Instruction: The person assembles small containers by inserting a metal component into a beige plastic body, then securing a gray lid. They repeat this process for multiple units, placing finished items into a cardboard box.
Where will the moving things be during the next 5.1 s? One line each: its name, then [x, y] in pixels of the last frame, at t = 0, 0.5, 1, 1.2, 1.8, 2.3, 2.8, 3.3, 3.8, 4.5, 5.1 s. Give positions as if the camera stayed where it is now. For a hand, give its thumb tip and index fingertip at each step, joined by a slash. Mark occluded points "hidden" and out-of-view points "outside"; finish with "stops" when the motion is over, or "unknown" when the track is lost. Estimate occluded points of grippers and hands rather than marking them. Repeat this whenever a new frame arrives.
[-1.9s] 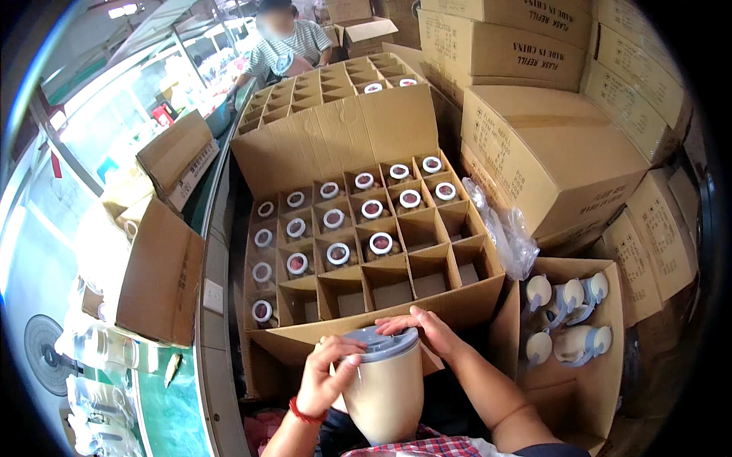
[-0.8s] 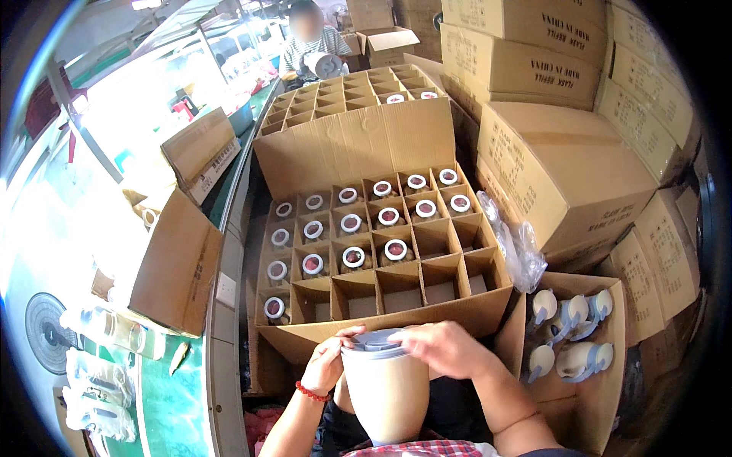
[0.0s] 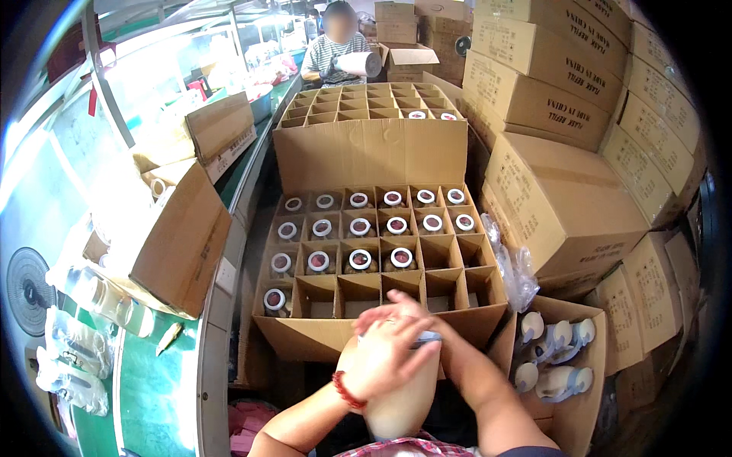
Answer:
beige plastic flask body: [400, 402] [383, 395] [392, 400] [381, 394] [384, 395] [398, 398] [386, 391] [386, 389] [406, 385] [386, 389] [389, 391]
round gray lid: [412, 338] [381, 345] [402, 350] [381, 344] [390, 351] [396, 340] [388, 352] [389, 352] [398, 343] [391, 351] [393, 354]
left hand: [416, 344]/[417, 326] [342, 339]/[356, 348] [389, 358]/[396, 355] [341, 351]/[363, 354] [371, 358]/[383, 359] [415, 352]/[412, 342] [343, 350]/[360, 359] [365, 366]/[373, 365] [399, 361]/[400, 343] [356, 356]/[367, 358] [349, 357]/[364, 365]
right hand: [389, 290]/[364, 316] [420, 326]/[408, 330] [401, 320]/[376, 335] [418, 339]/[400, 338] [393, 327]/[372, 340] [370, 320]/[344, 335] [412, 332]/[396, 333] [389, 327]/[369, 340] [373, 307]/[347, 325] [388, 324]/[373, 335] [394, 352]/[378, 353]

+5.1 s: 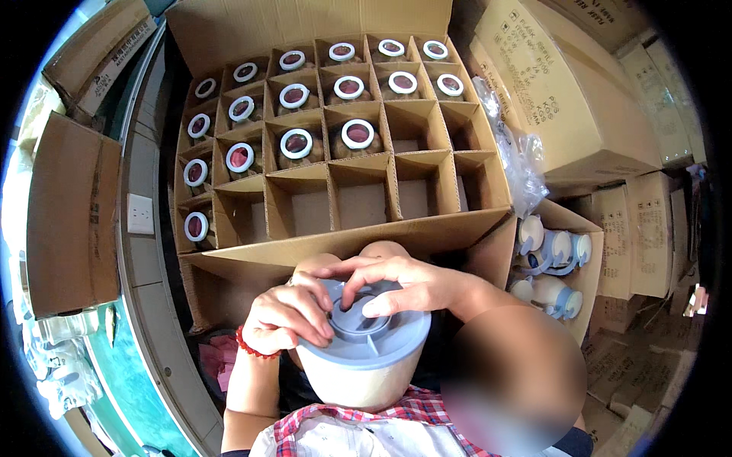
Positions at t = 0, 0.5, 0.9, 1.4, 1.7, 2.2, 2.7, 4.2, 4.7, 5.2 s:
beige plastic flask body: [360, 383] [369, 374] [366, 426] [367, 384] [366, 377] [381, 375] [392, 413] [371, 424] [377, 417] [322, 374]
round gray lid: [364, 320] [360, 342] [372, 444] [417, 444] [419, 439] [457, 417] [405, 447] [384, 434] outside [290, 360]
left hand: [294, 345]/[321, 343] [355, 365]/[358, 349] [351, 438]/[335, 436] [436, 446]/[408, 456] [447, 451]/[431, 454] [462, 435]/[461, 429] [398, 436]/[401, 425] [354, 447]/[364, 434] [362, 425]/[345, 429] [218, 308]/[243, 325]
right hand: [366, 314]/[344, 306] [352, 305]/[373, 287] [391, 399]/[372, 380] [414, 406]/[448, 387] [427, 415]/[456, 399] [443, 372]/[453, 370] [348, 314]/[302, 322] [402, 370]/[361, 343] [355, 395]/[369, 362] [528, 200]/[534, 181]

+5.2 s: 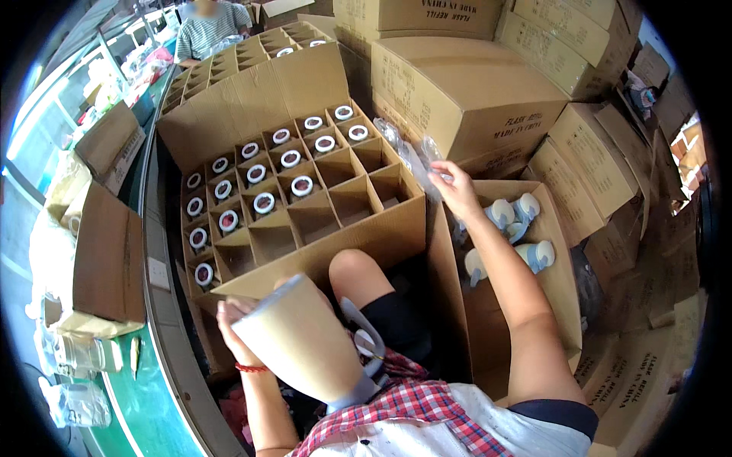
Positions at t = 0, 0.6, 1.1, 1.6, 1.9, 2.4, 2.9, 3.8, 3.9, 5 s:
beige plastic flask body: [307, 345] [336, 326] [336, 326] [336, 326] [336, 326] [327, 324] [217, 357] outside outside [93, 438]
round gray lid: [267, 300] [325, 255] [325, 255] hidden hidden hidden hidden hidden hidden hidden
clear plastic bag: [421, 166] [349, 163] [323, 209] [310, 243] [305, 279] [323, 292] [202, 369] outside outside [93, 438]
beige plastic flask body: [531, 258] [531, 258] [531, 258] [531, 258] [531, 258] [531, 258] [531, 258] [400, 213] [382, 228] [334, 340]
round gray lid: hidden hidden hidden hidden hidden hidden hidden [322, 162] [322, 162] [312, 291]
left hand: [222, 304]/[241, 315] [338, 214]/[335, 202] [267, 290]/[268, 285] [277, 333]/[279, 326] [310, 387]/[310, 376] [385, 382]/[395, 367] [199, 388]/[182, 369] unknown
right hand: [422, 178]/[424, 165] [351, 177]/[349, 176] [383, 261]/[379, 266] [376, 288]/[371, 285] [391, 293]/[386, 291] [424, 403]/[415, 398] [510, 227]/[513, 222] [427, 286]/[429, 259] [412, 293]/[414, 265] [315, 249]/[288, 258]

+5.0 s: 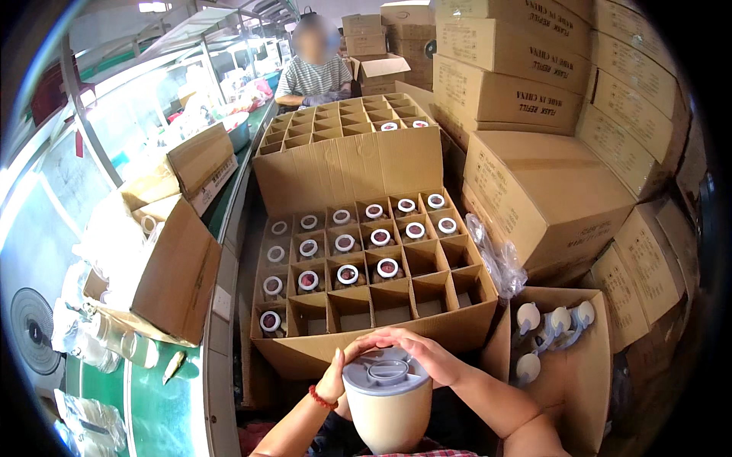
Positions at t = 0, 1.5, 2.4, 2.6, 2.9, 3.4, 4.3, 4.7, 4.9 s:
beige plastic flask body: [389, 414] [351, 387] [384, 396] stops
round gray lid: [387, 370] [391, 357] [334, 297] [330, 287] [334, 285] [316, 296] [300, 283] [296, 292] [300, 293]
silver flask liner with white ring: [388, 270] [388, 270] [388, 270] [388, 270] [388, 269] [389, 269] [352, 278] [360, 305] [366, 314]
left hand: [335, 346]/[379, 341] [444, 433]/[472, 365] [306, 276]/[306, 290] [300, 284]/[310, 288] [319, 289]/[319, 287] [294, 303]/[305, 296] [316, 277]/[352, 264] [317, 288]/[354, 279] [324, 293]/[358, 290]
right hand: [404, 339]/[374, 338] [330, 324]/[317, 333] [375, 269]/[367, 267] [364, 305]/[339, 284] [342, 300]/[347, 239] [394, 275]/[394, 265] [371, 317]/[368, 309] [379, 271]/[388, 250] [378, 283]/[372, 280]

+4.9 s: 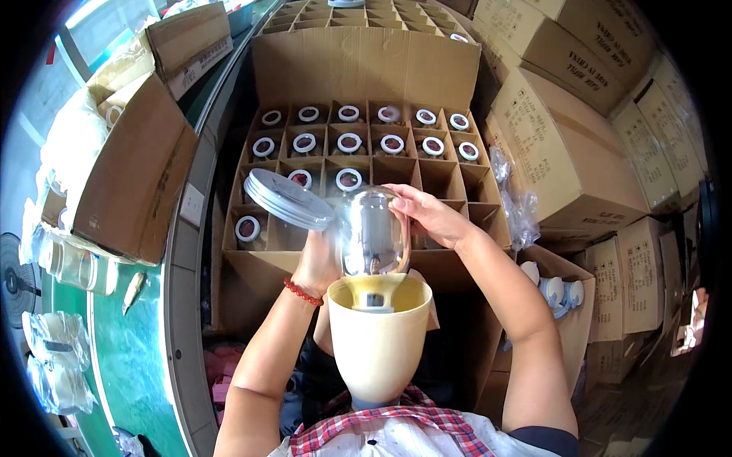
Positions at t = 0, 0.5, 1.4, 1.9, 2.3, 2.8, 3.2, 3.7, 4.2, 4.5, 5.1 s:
beige plastic flask body: [379, 346] [379, 346] [379, 346] [379, 348] [379, 353] [384, 351] [385, 349] [379, 350] [371, 353] [393, 359] [376, 352]
round gray lid: [288, 199] [254, 235] [326, 218] [384, 284] [383, 293] [398, 293] [401, 292] [388, 294] [377, 297] [409, 291] [387, 294]
silver flask liner with white ring: [373, 238] [368, 289] [372, 290] hidden hidden hidden hidden hidden hidden hidden hidden
left hand: [320, 201]/[361, 202] [278, 253]/[306, 238] [301, 270]/[284, 226] [329, 278]/[354, 283] [328, 282]/[353, 289] [390, 314]/[394, 304] [397, 291]/[398, 269] [341, 284]/[364, 287] [327, 286]/[347, 296] [445, 311]/[442, 291] [360, 292]/[370, 292]
right hand: [394, 199]/[381, 192] [404, 308]/[368, 270] [409, 205]/[379, 191] [439, 284]/[417, 289] [428, 308]/[414, 307] [411, 241]/[371, 265] [417, 212]/[372, 229] [435, 244]/[420, 240] [438, 287]/[416, 280] [364, 232]/[330, 270] [410, 238]/[384, 256]

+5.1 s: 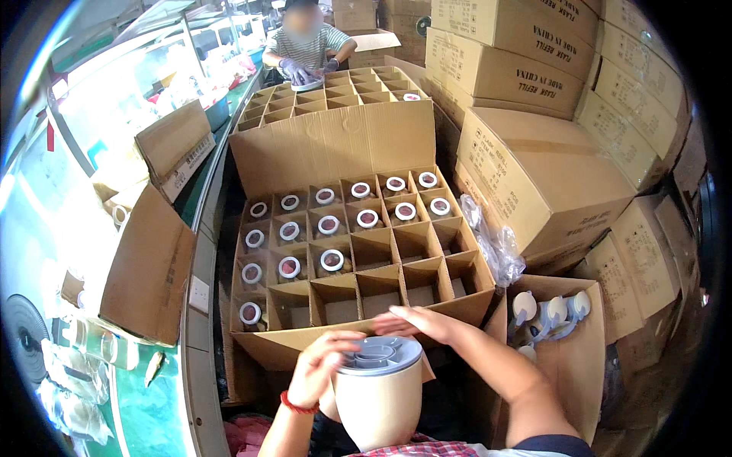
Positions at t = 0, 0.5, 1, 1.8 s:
beige plastic flask body: [379, 406] [386, 409] [397, 401] [398, 399]
left hand: [347, 355]/[357, 354] [351, 378]/[366, 380] [397, 379]/[398, 357] [389, 374]/[386, 358]
right hand: [393, 304]/[376, 322] [398, 326]/[374, 340] [359, 306]/[334, 337] [356, 311]/[334, 341]

